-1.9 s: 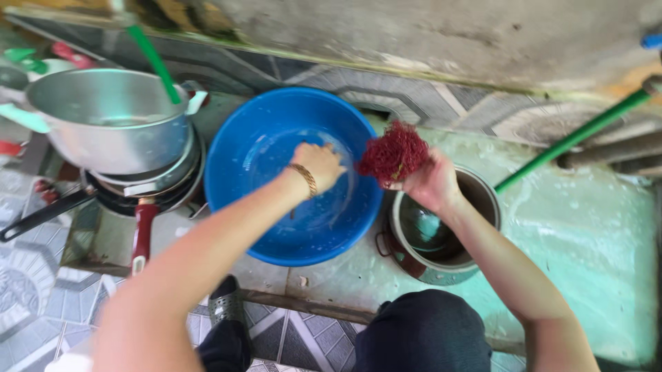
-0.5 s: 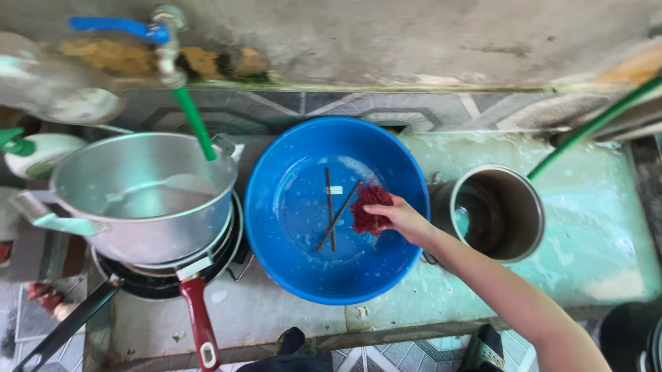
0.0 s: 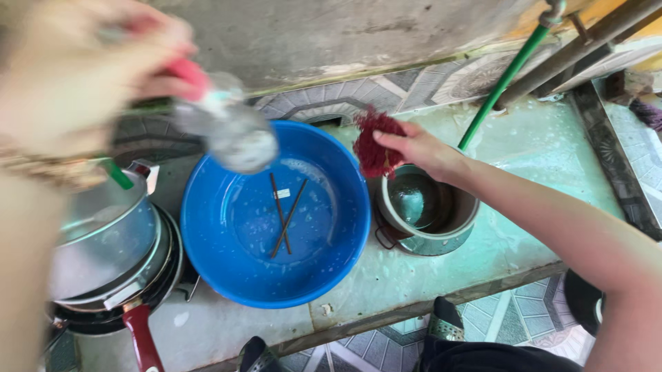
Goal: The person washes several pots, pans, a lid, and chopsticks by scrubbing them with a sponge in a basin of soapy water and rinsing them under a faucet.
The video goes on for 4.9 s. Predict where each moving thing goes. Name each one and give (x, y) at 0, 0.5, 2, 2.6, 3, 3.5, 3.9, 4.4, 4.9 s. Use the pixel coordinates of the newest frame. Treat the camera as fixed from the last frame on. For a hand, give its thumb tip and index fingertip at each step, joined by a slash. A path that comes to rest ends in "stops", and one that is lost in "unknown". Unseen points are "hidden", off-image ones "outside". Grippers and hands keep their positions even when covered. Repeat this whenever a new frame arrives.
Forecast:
dark red mesh scrubber: (379, 144) (410, 106) (374, 193) hidden hidden hidden (367, 168) (387, 163) hidden
clear soap bottle with pink pump: (222, 119) (377, 93) (370, 114) stops
metal rice cooker inner pot: (427, 199) (427, 199) (419, 171) (425, 174) (424, 175) (418, 169) (419, 170) (432, 180) (450, 175)
left hand: (194, 53)/(198, 56) (380, 87)/(377, 85) (376, 177)/(366, 164) (380, 185)/(370, 165) (379, 184)/(368, 163) (373, 180)/(362, 165) (370, 175)/(363, 165) (387, 168)/(382, 161) (464, 175)/(462, 165)
right hand: (377, 137)/(366, 135) (421, 99)/(407, 97) (378, 198)/(368, 197) (386, 205)/(386, 198) (379, 191)/(379, 190) (368, 182)/(363, 178) (376, 163)/(373, 161) (380, 174)/(380, 169) (417, 180)/(410, 172)

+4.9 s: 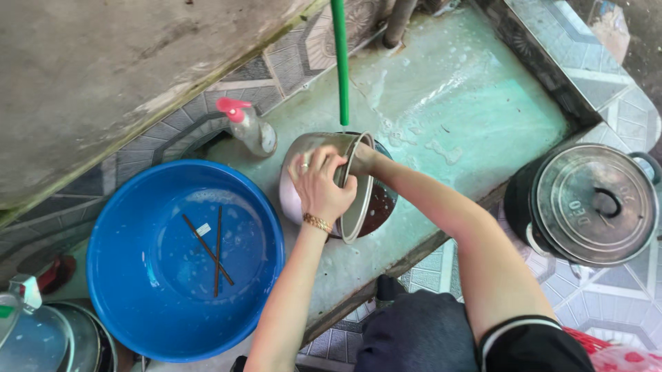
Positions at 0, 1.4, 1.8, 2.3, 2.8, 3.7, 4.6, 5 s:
dark red mesh scrubber: hidden hidden hidden hidden hidden (370, 153) (382, 140) (344, 144)
metal rice cooker inner pot: (326, 186) (326, 176) (326, 176) (326, 171) (324, 171) (325, 168) (317, 173) (306, 174)
left hand: (347, 177)/(342, 166) (350, 164)/(358, 152) (348, 165)/(357, 151) (348, 165)/(357, 155) (345, 164)/(354, 149) (335, 167)/(344, 152) (336, 181)/(331, 143) (310, 188)/(325, 164)
right hand: (333, 169)/(324, 162) (304, 201)/(292, 194) (331, 173)/(323, 164) (312, 227)/(304, 216) (312, 205)/(305, 199) (379, 140)/(371, 135) (389, 143)/(379, 118) (344, 158)/(342, 139)

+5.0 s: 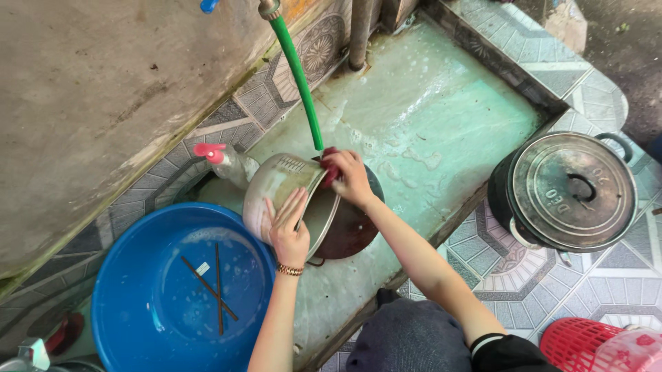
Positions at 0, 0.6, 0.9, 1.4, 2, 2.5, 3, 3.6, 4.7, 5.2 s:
dark red mesh scrubber: (330, 166) (301, 202) (326, 161) (329, 201) hidden hidden hidden (362, 188) (279, 216) (304, 213)
metal rice cooker inner pot: (292, 205) (317, 207) (318, 207) (309, 200) (317, 202) (314, 201) (326, 206) (267, 213) (191, 258) (189, 254)
left hand: (298, 216)/(307, 192) (295, 205)/(289, 176) (280, 213)/(279, 178) (297, 201)/(300, 169) (308, 187)/(310, 168) (311, 184)/(311, 169) (320, 201)/(328, 175) (223, 233)/(204, 214) (182, 296)/(163, 302) (293, 227)/(292, 218)
right hand: (333, 179)/(327, 163) (314, 197)/(300, 188) (330, 169)/(332, 151) (340, 208)/(337, 192) (305, 206)/(306, 195) (300, 254)/(291, 242) (338, 192)/(332, 178) (386, 181)/(377, 169) (302, 231)/(289, 217) (318, 240)/(310, 220)

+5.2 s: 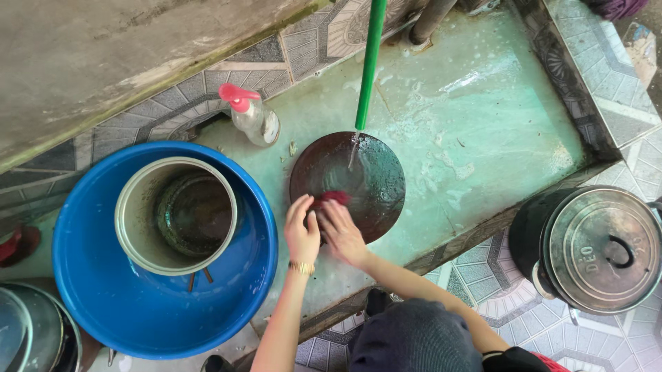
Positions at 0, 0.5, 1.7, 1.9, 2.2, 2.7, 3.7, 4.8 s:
dark red mesh scrubber: (333, 200) (330, 150) (347, 200) (347, 200) (347, 200) (347, 200) (396, 253) (431, 251)
small food scrap: (293, 149) hidden (437, 240) hidden hidden hidden hidden hidden
left hand: (307, 209)/(307, 198) (289, 148)/(274, 147) (443, 235)/(445, 220) (465, 291)/(471, 278) (460, 289)/(465, 276) (376, 242)/(373, 232) unknown
right hand: (327, 226)/(323, 204) (331, 189)/(324, 170) (456, 230)/(449, 227) (575, 338)/(567, 332) (579, 362)/(586, 356) (432, 283)/(429, 278) (382, 239)/(374, 232) (404, 250)/(408, 233)

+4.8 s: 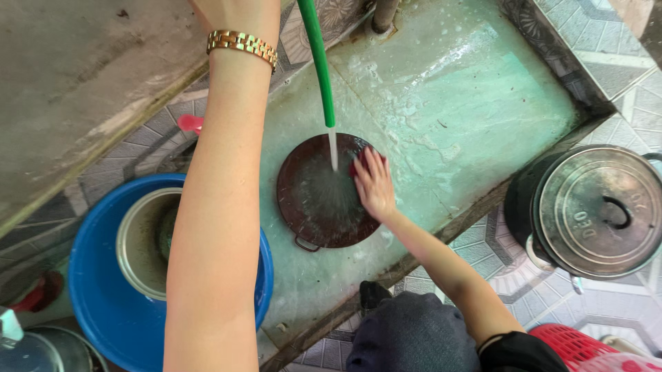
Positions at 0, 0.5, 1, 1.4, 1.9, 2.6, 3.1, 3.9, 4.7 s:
dark red mesh scrubber: (365, 166) (308, 150) (343, 218) (309, 182) (315, 191) stops
large aluminum pot with two handles: (15, 353) (15, 353) (15, 353) (15, 353) (15, 353) (36, 367) (107, 291) (47, 358) (47, 358)
right hand: (355, 181)/(354, 161) (310, 167)/(299, 152) (337, 239)/(330, 217) (316, 188)/(302, 172) (280, 220)/(276, 215) (117, 364)/(114, 350) outside/(106, 365) outside (118, 359)/(86, 360)

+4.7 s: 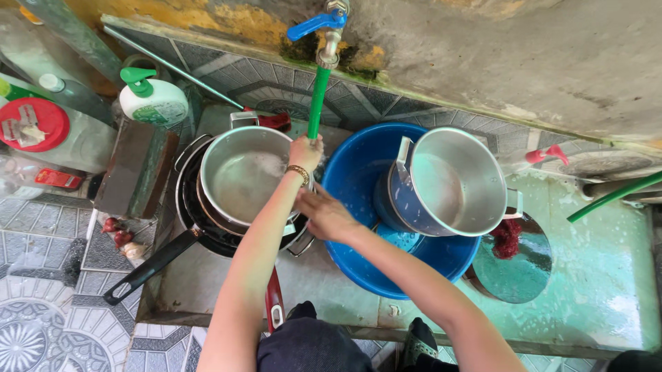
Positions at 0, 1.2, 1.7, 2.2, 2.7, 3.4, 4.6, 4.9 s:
smaller aluminum pot with two handles: (251, 176) (497, 165) (470, 177) (463, 172) stops
copper frying pan with red handle: (246, 207) (246, 207) (246, 207) (246, 207) (246, 207) (246, 207) (298, 177) (284, 176)
left hand: (318, 136)/(319, 138) (314, 169)/(313, 159) (327, 141)/(322, 140) (316, 140)/(318, 145) (314, 157)/(306, 155) (215, 184)/(196, 172) (251, 193)/(248, 181) (238, 190)/(225, 178)
right hand: (312, 221)/(297, 201) (467, 220)/(467, 199) (456, 223)/(455, 210) (398, 190)/(388, 181) (303, 135)/(293, 139) (283, 242)/(287, 248) (345, 252)/(355, 237) (333, 249)/(338, 236)

